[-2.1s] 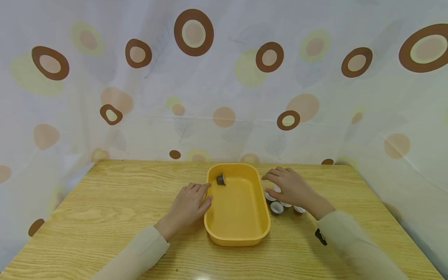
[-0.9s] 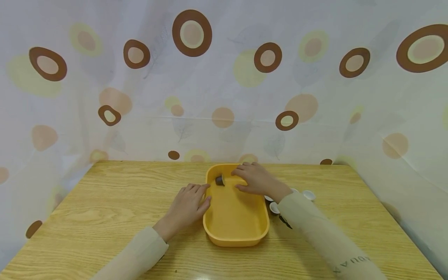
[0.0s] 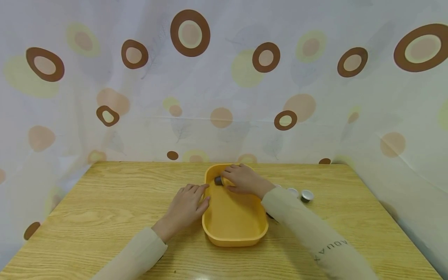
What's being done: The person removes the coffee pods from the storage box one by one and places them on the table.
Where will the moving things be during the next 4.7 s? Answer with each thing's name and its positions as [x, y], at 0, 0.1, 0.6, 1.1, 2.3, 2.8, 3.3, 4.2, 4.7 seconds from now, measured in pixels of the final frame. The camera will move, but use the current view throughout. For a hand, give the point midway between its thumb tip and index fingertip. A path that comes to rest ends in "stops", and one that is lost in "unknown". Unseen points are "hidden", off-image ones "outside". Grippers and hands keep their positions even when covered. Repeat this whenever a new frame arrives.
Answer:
dark coffee pod with silver lid: [218, 180] [218, 180] [219, 181] [220, 181] [220, 183] [221, 185] [222, 187] stops
right hand: [229, 180] [229, 180] [228, 181] [227, 182] [227, 182] [228, 185] [227, 188] [228, 191] [228, 193]

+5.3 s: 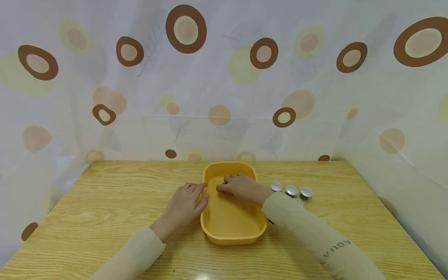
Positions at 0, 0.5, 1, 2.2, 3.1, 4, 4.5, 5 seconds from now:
dark coffee pod with silver lid: [223, 189] [227, 188] [232, 188] [255, 182] [278, 190] [287, 206] [288, 212] [288, 215]
right hand: [227, 191] [231, 189] [234, 189] [254, 181] [275, 190] [286, 205] [287, 211] [287, 212]

